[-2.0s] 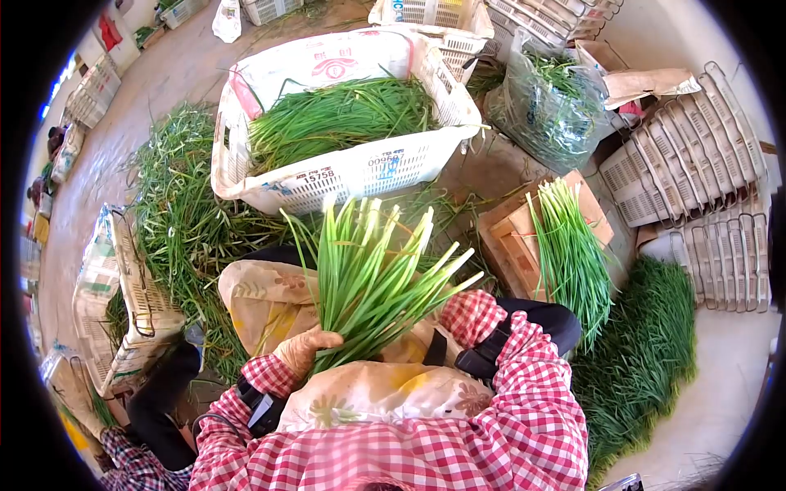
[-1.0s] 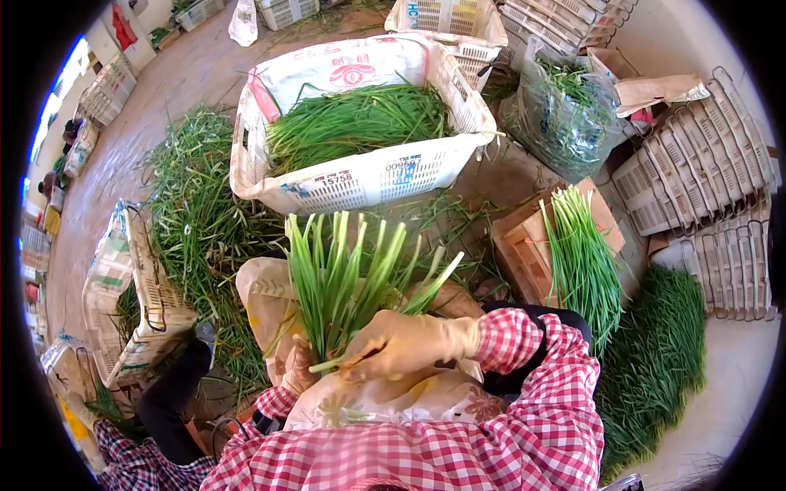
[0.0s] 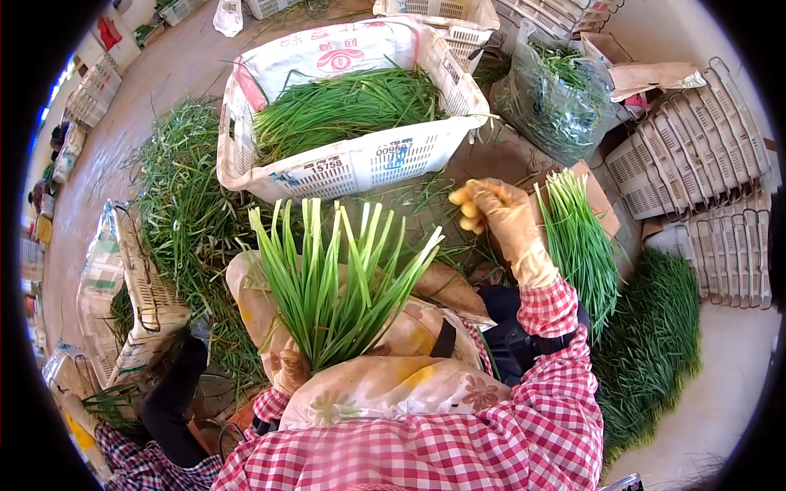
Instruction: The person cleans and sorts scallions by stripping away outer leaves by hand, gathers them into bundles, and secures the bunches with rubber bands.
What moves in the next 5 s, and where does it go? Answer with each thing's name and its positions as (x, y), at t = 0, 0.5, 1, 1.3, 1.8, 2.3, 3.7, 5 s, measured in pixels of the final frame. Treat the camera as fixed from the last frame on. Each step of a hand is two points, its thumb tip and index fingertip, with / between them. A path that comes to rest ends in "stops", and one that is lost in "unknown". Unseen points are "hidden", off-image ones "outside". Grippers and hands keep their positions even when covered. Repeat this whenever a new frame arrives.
bunch of green scallions: (334, 292) (340, 289) (337, 288) (340, 287) (354, 285) (363, 295) (382, 296) (334, 266)
left hand: (302, 334)/(305, 308) (317, 338)/(320, 314) (331, 343)/(336, 320) (340, 350)/(345, 328) (349, 352)/(355, 332) (355, 357)/(361, 337) (359, 346)/(363, 316) (307, 292)/(343, 275)
right hand: (464, 193)/(454, 190) (434, 249)/(436, 248) (466, 227)/(464, 216) (424, 284)/(415, 270) (505, 159)/(508, 156) (385, 283)/(393, 265) (362, 242)/(386, 231) (352, 295)/(360, 275)

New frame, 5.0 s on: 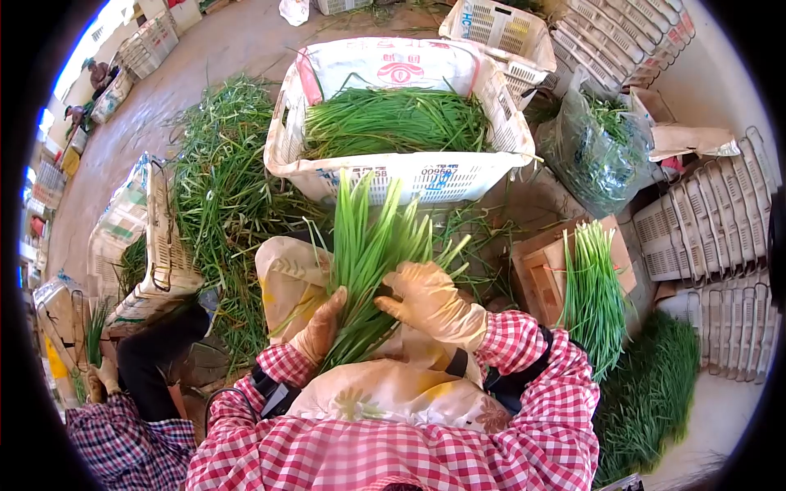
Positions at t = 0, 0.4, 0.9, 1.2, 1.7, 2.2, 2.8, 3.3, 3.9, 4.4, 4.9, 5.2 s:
bunch of green scallions: (368, 270) (364, 276) (357, 283) (353, 287) (363, 284) (335, 285) (270, 297) (275, 298) (283, 293) (288, 292) stops
left hand: (340, 289)/(374, 280) (304, 278)/(370, 282) (265, 311)/(321, 297) (299, 305)/(356, 298) (276, 314)/(321, 299) (266, 321)/(315, 298) (265, 341)/(286, 343) (265, 341)/(281, 341) (276, 336)/(292, 323) (279, 331)/(298, 318) (280, 341)/(304, 321) (289, 352)/(308, 323)
right hand: (380, 301)/(391, 284) (395, 397)/(386, 389) (495, 215)/(501, 215) (463, 231)/(462, 230) (484, 248)/(472, 259) (506, 181)/(496, 188) (417, 274)/(417, 288) (445, 214)/(434, 214) (367, 244)/(363, 251) (370, 258)/(363, 261) (356, 261)/(361, 254) (352, 268)/(354, 266)

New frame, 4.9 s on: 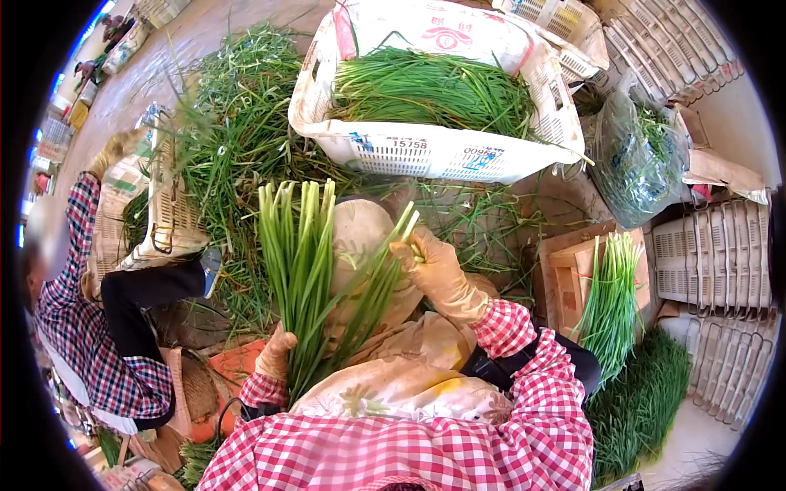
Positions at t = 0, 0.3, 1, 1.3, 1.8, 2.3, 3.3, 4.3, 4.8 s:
bunch of green scallions: (307, 280) (310, 281) (319, 276) (315, 275) (306, 278) (309, 279) (335, 272) (373, 245) (444, 248)
left hand: (296, 335)/(322, 309) (304, 347)/(326, 310) (319, 345)/(331, 309) (310, 342)/(322, 319) (301, 341)/(312, 325) (302, 334)/(320, 332) (334, 351)/(347, 296) (375, 315)/(380, 293) (400, 305)/(403, 258)
right hand: (392, 250)/(398, 241) (386, 259)/(387, 254) (423, 253)/(419, 241) (430, 218)/(430, 214) (467, 216)/(468, 223) (474, 214)/(467, 221) (474, 230)/(421, 224) (554, 208)/(537, 189) (503, 236)/(472, 215)

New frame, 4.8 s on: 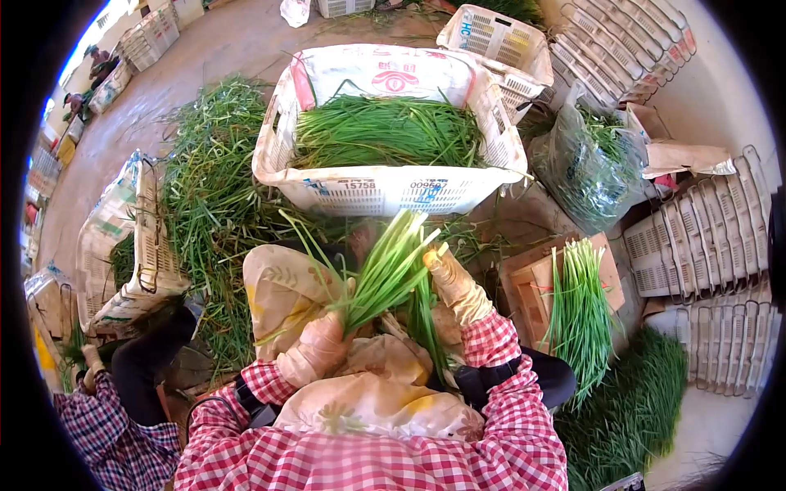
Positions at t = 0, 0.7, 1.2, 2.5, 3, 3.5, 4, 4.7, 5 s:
bunch of green scallions: (383, 273) (385, 288) (455, 277) (415, 296) (443, 257) (414, 313) (399, 307) (424, 322) (439, 334)
left hand: (354, 329)/(351, 286) (377, 325)/(375, 283) (236, 263)/(245, 241) (475, 234)/(480, 244) (387, 140)/(405, 135) (367, 244)/(416, 224) (376, 244)/(421, 199) (410, 277)/(463, 253) (443, 278)/(468, 284)
right hand: (424, 254)/(404, 241) (400, 251)/(398, 234) (596, 228)/(587, 214) (465, 230)/(496, 152) (443, 251)/(434, 211) (436, 321)/(421, 321) (468, 282)/(459, 275) (428, 230)/(425, 226) (456, 244)/(458, 235)

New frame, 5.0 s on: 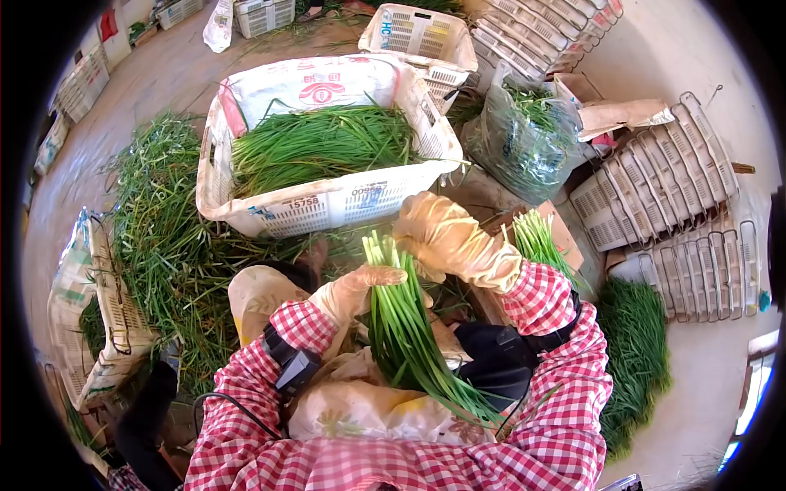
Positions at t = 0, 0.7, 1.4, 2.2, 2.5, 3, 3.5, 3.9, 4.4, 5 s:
bunch of green scallions: (408, 329) (404, 331) (424, 343) (413, 328) (416, 335) (411, 330) (416, 338) (415, 335) (411, 338) (415, 321)
left hand: (399, 275)/(425, 276) (373, 249)/(395, 251) (401, 243)/(404, 242) (397, 248)/(409, 239) (400, 249)/(423, 239) (389, 252)/(410, 241) (382, 242)/(408, 228) (407, 278)/(409, 230) (405, 282)/(408, 234) (378, 229)/(391, 211)
right hand: (405, 240)/(404, 232) (565, 211)/(560, 203) (417, 306)/(433, 273) (437, 272)/(440, 269) (416, 286)/(415, 269) (478, 214)/(484, 202) (402, 295)/(404, 284) (418, 282)/(420, 283) (480, 247)/(480, 245) (441, 189)/(439, 180)

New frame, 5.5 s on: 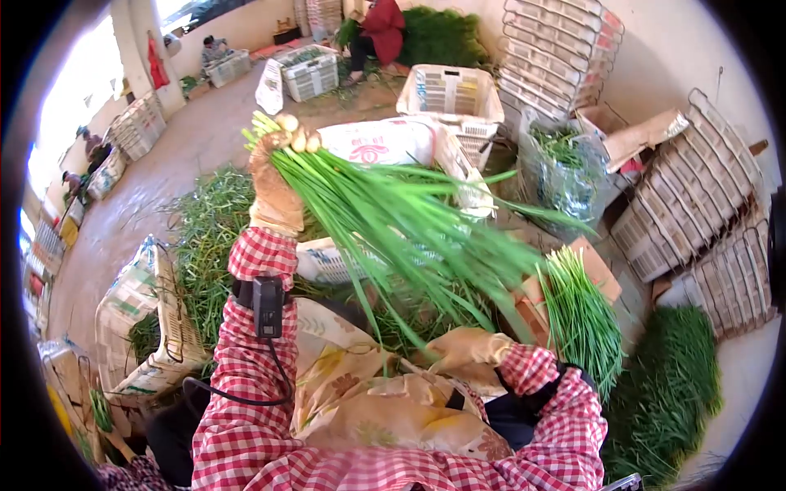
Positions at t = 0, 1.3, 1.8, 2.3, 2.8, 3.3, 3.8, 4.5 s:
bunch of green scallions: (387, 215) (413, 243) (422, 237) (423, 234) (428, 236) (422, 230) stops
left hand: (278, 138)/(287, 129) (444, 311)/(444, 306) (461, 299)/(462, 295) (461, 303)/(458, 298) (462, 301)/(462, 297) (456, 296)/(454, 292) (458, 309)/(458, 305) (461, 291)/(460, 288)
right hand: (434, 371)/(433, 345) (532, 285)/(540, 283) (528, 281)/(535, 279) (444, 248)/(455, 254) (501, 201)/(499, 205) (440, 258)/(465, 261) (446, 234)/(462, 240) (456, 238)/(457, 239)

